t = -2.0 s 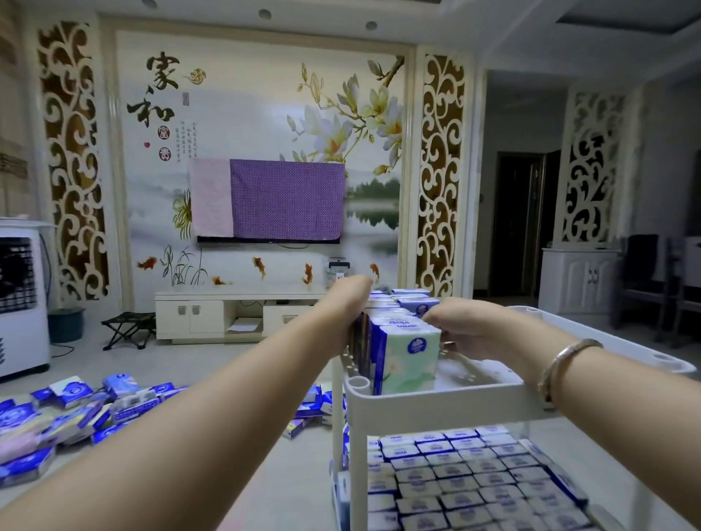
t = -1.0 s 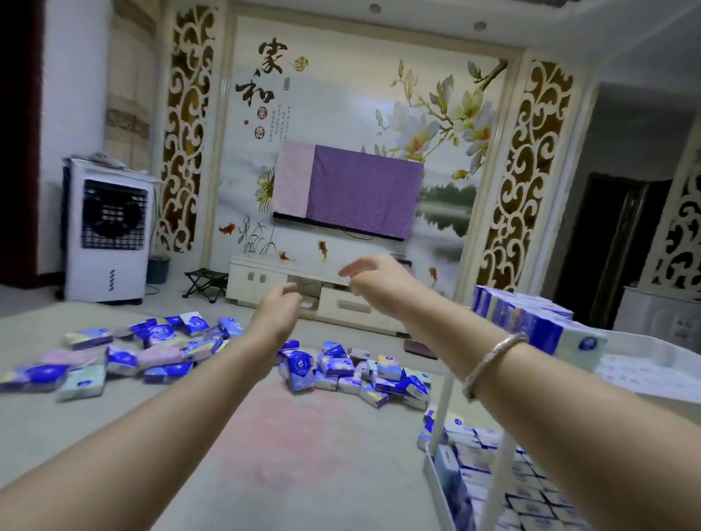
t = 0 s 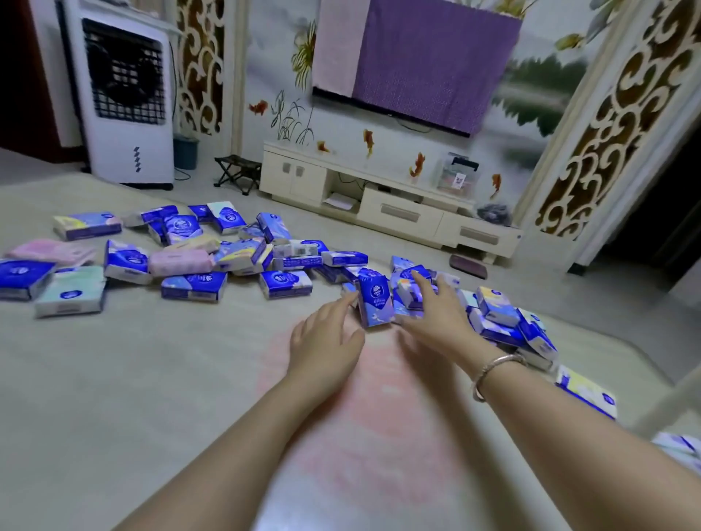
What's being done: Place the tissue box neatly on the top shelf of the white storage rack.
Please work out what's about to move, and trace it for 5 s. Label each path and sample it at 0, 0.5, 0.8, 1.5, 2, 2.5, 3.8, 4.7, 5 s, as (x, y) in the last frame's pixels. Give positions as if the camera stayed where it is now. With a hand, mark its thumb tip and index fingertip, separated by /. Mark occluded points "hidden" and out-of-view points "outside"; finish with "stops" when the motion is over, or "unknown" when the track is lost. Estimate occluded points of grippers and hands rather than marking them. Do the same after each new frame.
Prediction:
blue and lilac tissue pack: (375, 298) (349, 314) (355, 325) (352, 312) (341, 309) (413, 287) hidden hidden hidden
blue floral tissue pack: hidden (440, 318) (440, 318) (438, 309) (431, 325) (492, 329) hidden hidden hidden
left hand: (355, 325)/(354, 285) (359, 319)/(357, 293) (385, 350)/(359, 314) (370, 335)/(349, 300) (357, 329)/(334, 301) (447, 329)/(414, 276) unknown
right hand: (392, 315)/(412, 273) (380, 347)/(361, 316) (389, 340)/(382, 304) (409, 340)/(421, 319) (418, 332)/(429, 325) (483, 315)/(480, 311) unknown

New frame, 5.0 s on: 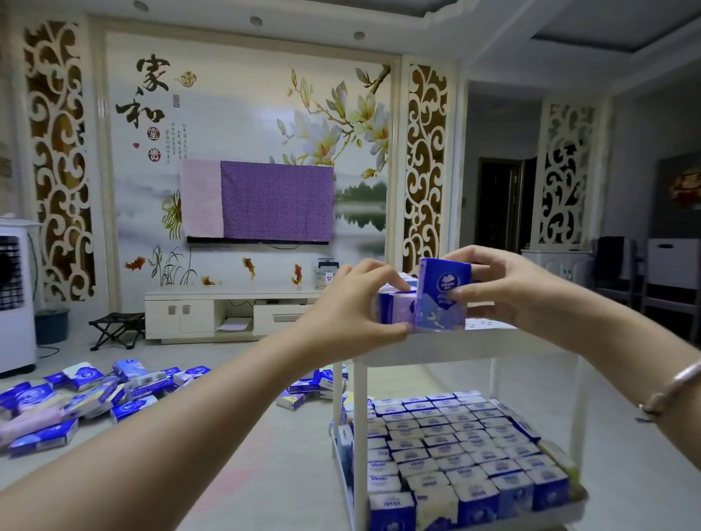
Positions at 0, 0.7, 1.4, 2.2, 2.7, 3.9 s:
blue floral tissue pack: (441, 293) (433, 303) (412, 290) hidden hidden hidden
dark blue tissue pack: (42, 437) (42, 437) (42, 437) (42, 437) (42, 437) (2, 472)
pink tissue pack: (31, 423) (31, 423) (31, 423) (31, 423) (31, 423) (47, 449)
left hand: (418, 325)/(412, 290) (429, 323)/(376, 283) (414, 300)/(402, 283) (164, 356)/(169, 356) outside outside/(3, 430)
right hand: (447, 301)/(436, 273) (417, 311)/(439, 290) (410, 305)/(420, 278) (179, 323)/(171, 310) (67, 455)/(63, 438) (30, 451)/(48, 443)

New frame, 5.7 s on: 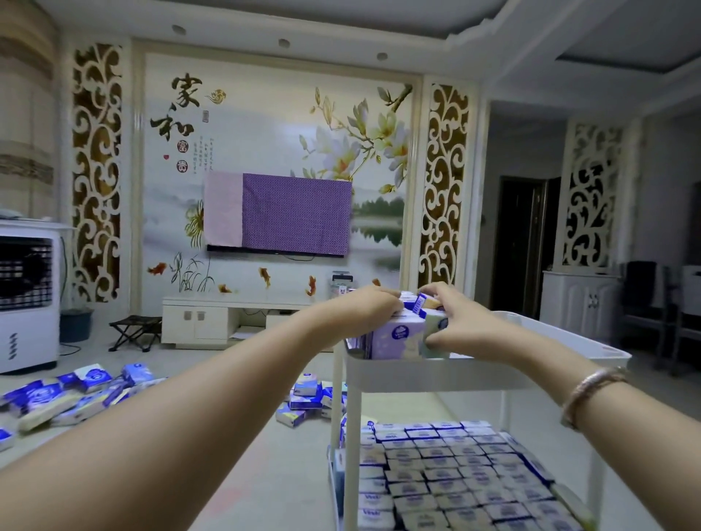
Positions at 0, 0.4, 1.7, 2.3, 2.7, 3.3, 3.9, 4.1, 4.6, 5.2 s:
blue and purple tissue pack: hidden hidden hidden (177, 395) (195, 400) (180, 380) (195, 279) (248, 261) (430, 277) (462, 301)
blue pastel tissue pack: (229, 412) (229, 412) (229, 412) (229, 412) (231, 410) (223, 382) (233, 269) (292, 255) (447, 273) (489, 312)
left hand: (397, 307)/(399, 307) (399, 307)/(402, 302) (176, 379)/(192, 373) (189, 410)/(180, 387) (212, 410)/(200, 392) (199, 378)/(196, 359) (228, 240)/(234, 255) (290, 237)/(273, 236) (446, 226)/(422, 237) (422, 335)/(417, 299)
right hand: (422, 347)/(414, 301) (411, 350)/(418, 313) (224, 370)/(227, 346) (218, 418)/(228, 391) (219, 418)/(242, 393) (217, 394)/(239, 373) (211, 285)/(227, 263) (293, 263)/(295, 250) (407, 291)/(428, 259) (491, 317)/(453, 297)

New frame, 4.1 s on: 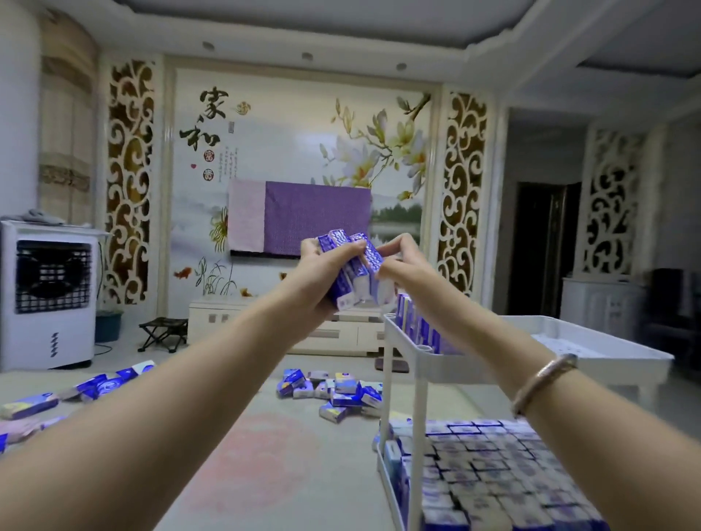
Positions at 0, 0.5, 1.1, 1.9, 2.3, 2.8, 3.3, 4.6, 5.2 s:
blue and purple tissue pack: (341, 268) (489, 281) (515, 302) (486, 314) hidden hidden hidden hidden hidden
blue pastel tissue pack: (369, 263) (506, 279) (542, 314) (498, 336) stops
small white tissue pack: (203, 380) (203, 380) (203, 380) (203, 380) (203, 380) (203, 380) (203, 380) (144, 415) (210, 408)
blue and cream tissue pack: (205, 389) (205, 389) (205, 389) (205, 389) (205, 389) (205, 389) (205, 389) (149, 434) (213, 427)
blue and white tissue pack: (192, 406) (192, 406) (192, 406) (192, 406) (192, 406) (192, 406) (192, 406) (178, 409) (213, 403)
left hand: (366, 248)/(345, 246) (508, 239)/(479, 248) (484, 333)/(474, 302) (477, 335)/(465, 301) (477, 321)/(445, 285) (260, 343)/(263, 337) (177, 426)/(184, 412) (141, 391)/(129, 391) (187, 400)/(196, 406)
right hand: (373, 270)/(373, 259) (474, 295)/(487, 267) (547, 319)/(506, 301) (496, 349)/(451, 309) (488, 289)/(478, 275) (281, 324)/(279, 304) (237, 417)/(242, 395) (176, 409)/(175, 394) (224, 398)/(218, 392)

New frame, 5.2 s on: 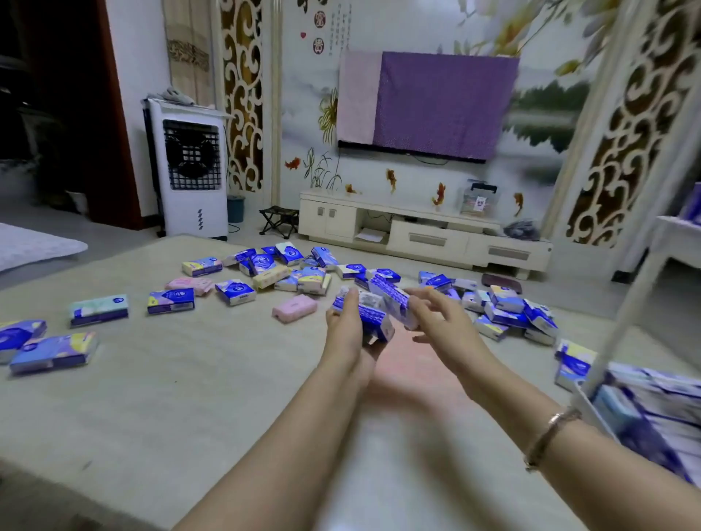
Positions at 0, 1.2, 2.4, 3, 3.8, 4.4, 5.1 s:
small white tissue pack: (361, 300) outside outside outside (671, 248) (641, 423) (640, 431)
blue and cream tissue pack: (370, 321) hidden outside outside outside hidden hidden
blue and white tissue pack: (394, 300) outside outside outside hidden hidden hidden
left hand: (358, 290)/(362, 298) outside outside outside outside/(666, 239) (644, 416)/(647, 397) (649, 436)/(665, 423)

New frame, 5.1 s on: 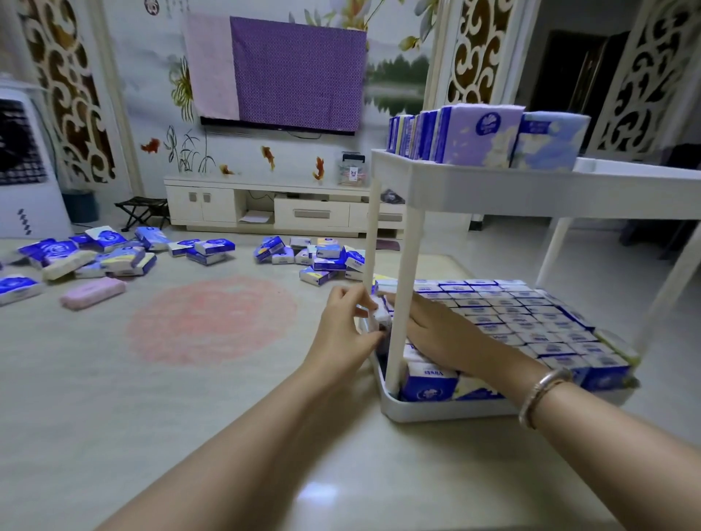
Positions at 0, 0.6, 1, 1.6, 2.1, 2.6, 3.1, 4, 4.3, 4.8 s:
blue and orange tissue pack: hidden hidden hidden (314, 244) (301, 262) (251, 309) (267, 298) (238, 51) outside (562, 116)
blue and yellow tissue pack: (315, 276) (315, 276) (315, 276) (315, 276) (306, 288) (294, 305) (325, 299) (281, 58) outside (582, 147)
left hand: (381, 326)/(377, 311) (356, 322)/(371, 308) (239, 318)/(258, 312) (231, 290)/(241, 287) (230, 291)/(240, 279) (264, 326)/(264, 306) (282, 317)/(279, 292) (262, 118)/(282, 21) (463, 65)/outside (487, 86)/(489, 92)
right hand: (397, 308)/(377, 297) (453, 322)/(433, 317) (286, 315)/(274, 319) (298, 262)/(318, 231) (294, 271)/(304, 254) (289, 324)/(288, 292) (313, 311)/(333, 288) outside/(272, 41) outside (580, 138)/(575, 113)

